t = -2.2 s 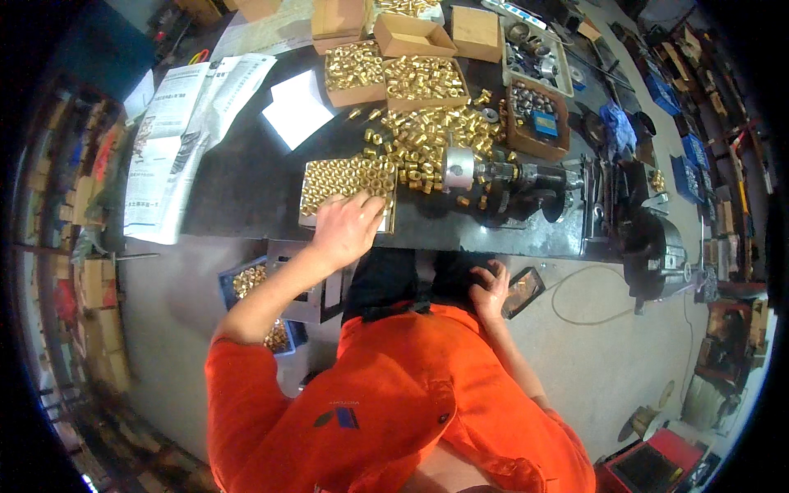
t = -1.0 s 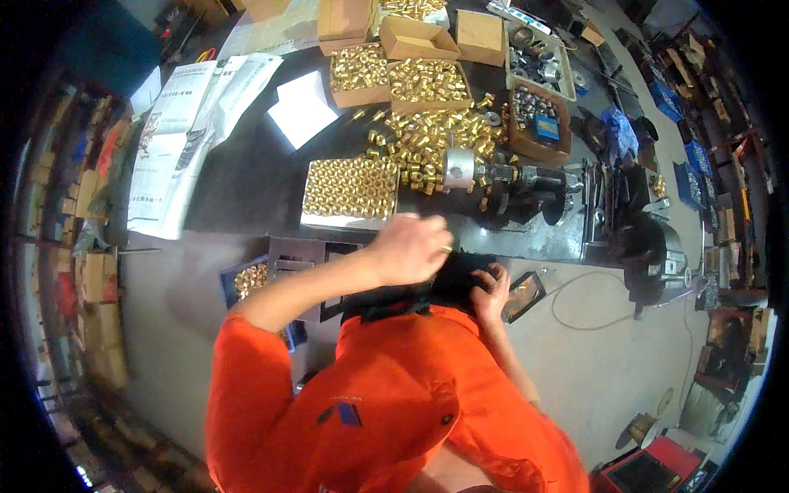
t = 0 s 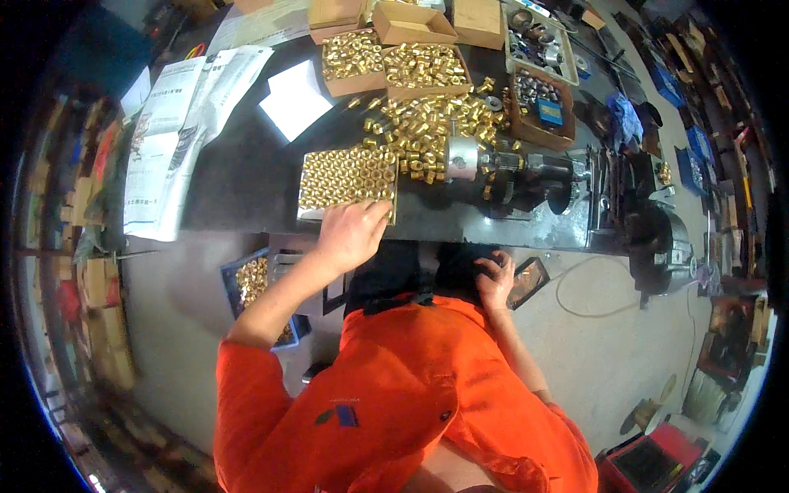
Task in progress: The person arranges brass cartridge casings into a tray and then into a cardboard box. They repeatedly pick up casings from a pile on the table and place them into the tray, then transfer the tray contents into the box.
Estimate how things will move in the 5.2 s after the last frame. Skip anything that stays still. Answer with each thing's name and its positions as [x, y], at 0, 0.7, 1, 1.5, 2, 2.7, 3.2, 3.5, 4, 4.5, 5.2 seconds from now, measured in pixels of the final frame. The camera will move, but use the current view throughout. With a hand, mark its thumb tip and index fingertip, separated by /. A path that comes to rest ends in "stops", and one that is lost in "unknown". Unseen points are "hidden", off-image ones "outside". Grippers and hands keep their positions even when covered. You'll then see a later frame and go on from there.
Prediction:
small brass casing: hidden [409, 128] [393, 155] [361, 213] [369, 213] [377, 215] hidden hidden hidden hidden hidden
left hand: [385, 221]/[387, 208] [402, 140]/[396, 130] [393, 144]/[395, 136] [355, 215]/[362, 203] [367, 224]/[365, 218] [371, 223]/[368, 219] [374, 210]/[372, 199] [410, 135]/[405, 123] [410, 134]/[409, 128] [353, 222]/[355, 211] [363, 221]/[362, 209]

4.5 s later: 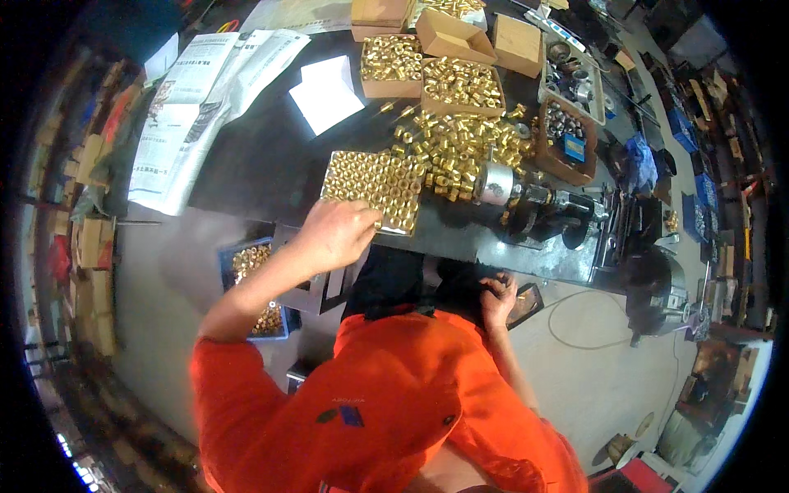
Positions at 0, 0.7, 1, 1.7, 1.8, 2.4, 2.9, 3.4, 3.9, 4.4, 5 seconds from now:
small brass casing: hidden hidden [408, 138] [369, 137] [354, 194] [373, 221] hidden hidden hidden hidden hidden
small brass casing: hidden hidden hidden hidden hidden hidden hidden [414, 118] [341, 212] [364, 218] [367, 220]
left hand: [372, 227]/[375, 216] [382, 228]/[382, 216] [400, 148]/[395, 135] [379, 148]/[381, 139] [356, 198]/[360, 187] [370, 228]/[372, 219] [381, 140]/[380, 133] [401, 133]/[401, 129] [345, 216]/[348, 206] [360, 228]/[361, 213] [368, 231]/[364, 216]

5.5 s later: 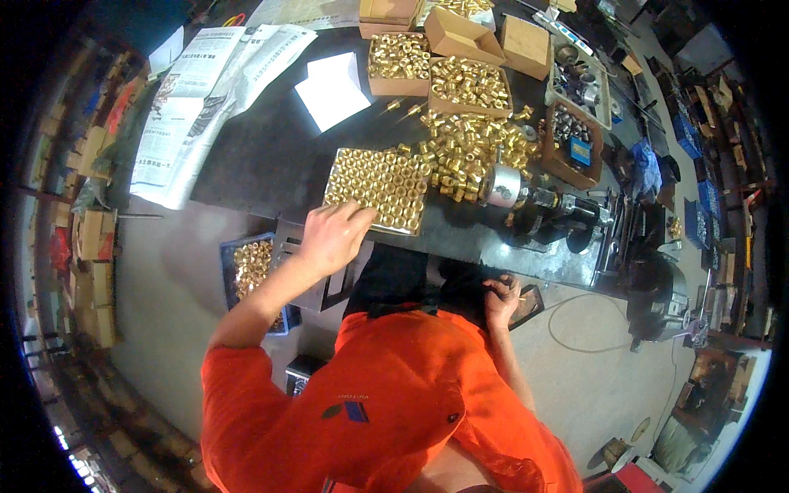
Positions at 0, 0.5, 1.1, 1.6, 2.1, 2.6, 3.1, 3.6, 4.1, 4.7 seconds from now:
small brass casing: hidden hidden hidden [426, 126] [350, 144] [353, 215] [355, 216] hidden hidden hidden
left hand: [369, 224]/[370, 216] [364, 220]/[368, 211] [394, 142]/[399, 134] [399, 146]/[406, 142] [348, 157]/[350, 147] [351, 221]/[350, 210] [356, 221]/[353, 218] [354, 219]/[350, 214] [387, 152]/[381, 145] [394, 144]/[393, 142]

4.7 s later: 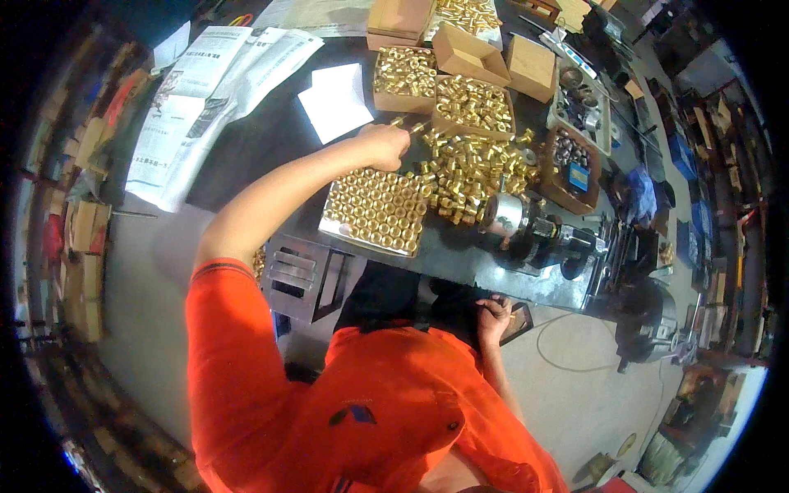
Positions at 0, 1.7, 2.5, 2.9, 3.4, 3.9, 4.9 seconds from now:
small brass casing: hidden hidden [428, 150] [379, 148] [334, 224] [332, 223] hidden
left hand: [394, 160]/[393, 158] [361, 192]/[358, 184] [420, 161]/[419, 154] [381, 160]/[383, 153] [331, 232]/[334, 220] [331, 229]/[330, 225] [302, 204]/[301, 201]
right hand: [482, 310]/[480, 302] [482, 308]/[479, 301] [481, 309]/[479, 300] [484, 310]/[480, 300] [486, 308]/[483, 298] [485, 310]/[483, 299] [415, 309]/[402, 277]

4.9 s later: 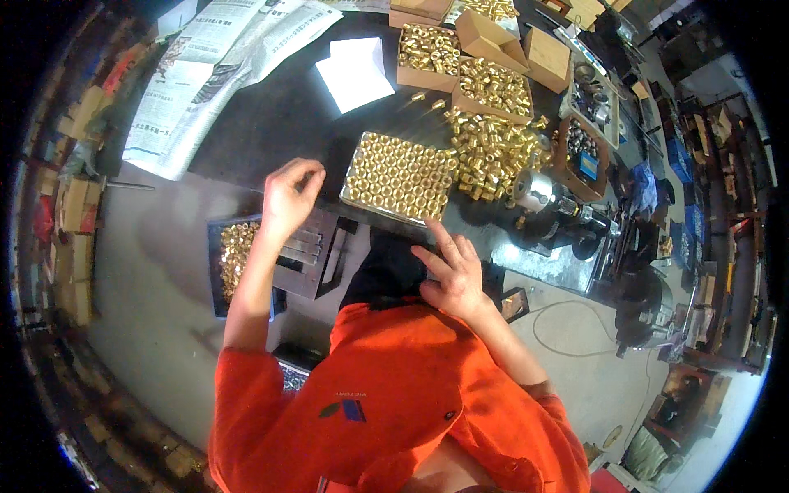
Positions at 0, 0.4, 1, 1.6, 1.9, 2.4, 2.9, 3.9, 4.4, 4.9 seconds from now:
left hand: [320, 171]/[318, 169] [321, 134]/[318, 131] stops
right hand: [430, 284]/[420, 251] [415, 282]/[402, 251] [392, 276]/[377, 247] [425, 294]/[417, 262] [426, 284]/[422, 255] [434, 272]/[433, 251] [440, 258]/[444, 244] [449, 242]/[456, 232] [450, 233]/[456, 223] [448, 233]/[456, 225]

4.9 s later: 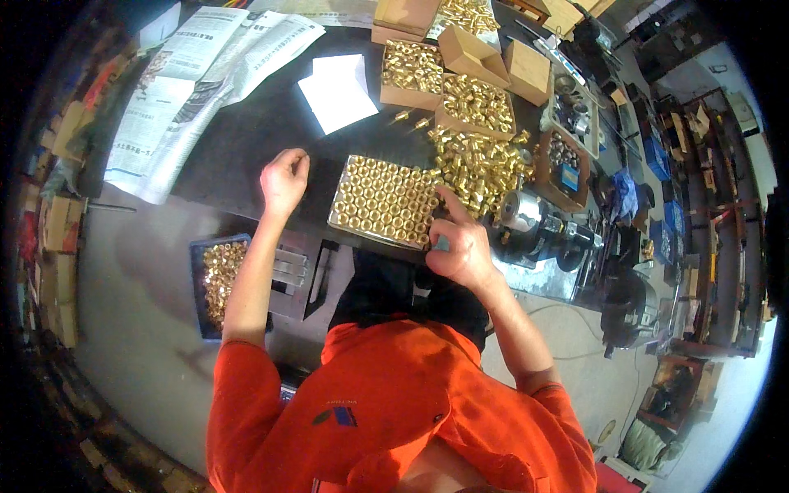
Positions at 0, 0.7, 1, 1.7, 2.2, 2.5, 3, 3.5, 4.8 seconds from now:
large brown cardboard box lid: [406, 14] [406, 14] [406, 14] [411, 3] outside outside outside [375, 77] [413, 201]
shallow open cardboard box: [397, 37] [397, 37] [397, 37] [397, 37] [397, 37] [373, 8] [356, 19] stops
left hand: [305, 157]/[303, 155] [307, 155]/[304, 152] [307, 116]/[306, 114] [304, 125]/[303, 122] [302, 121]/[299, 122] [300, 120]/[298, 119] [307, 116]/[303, 117] [254, 110]/[297, 101] [387, 170]/[365, 153]
right hand: [435, 253]/[443, 244] [450, 290]/[440, 261] [534, 224]/[508, 169] [423, 17]/[431, 17] [443, 0]/[449, 2] outside outside [376, 62]/[366, 16] [471, 272]/[460, 222]

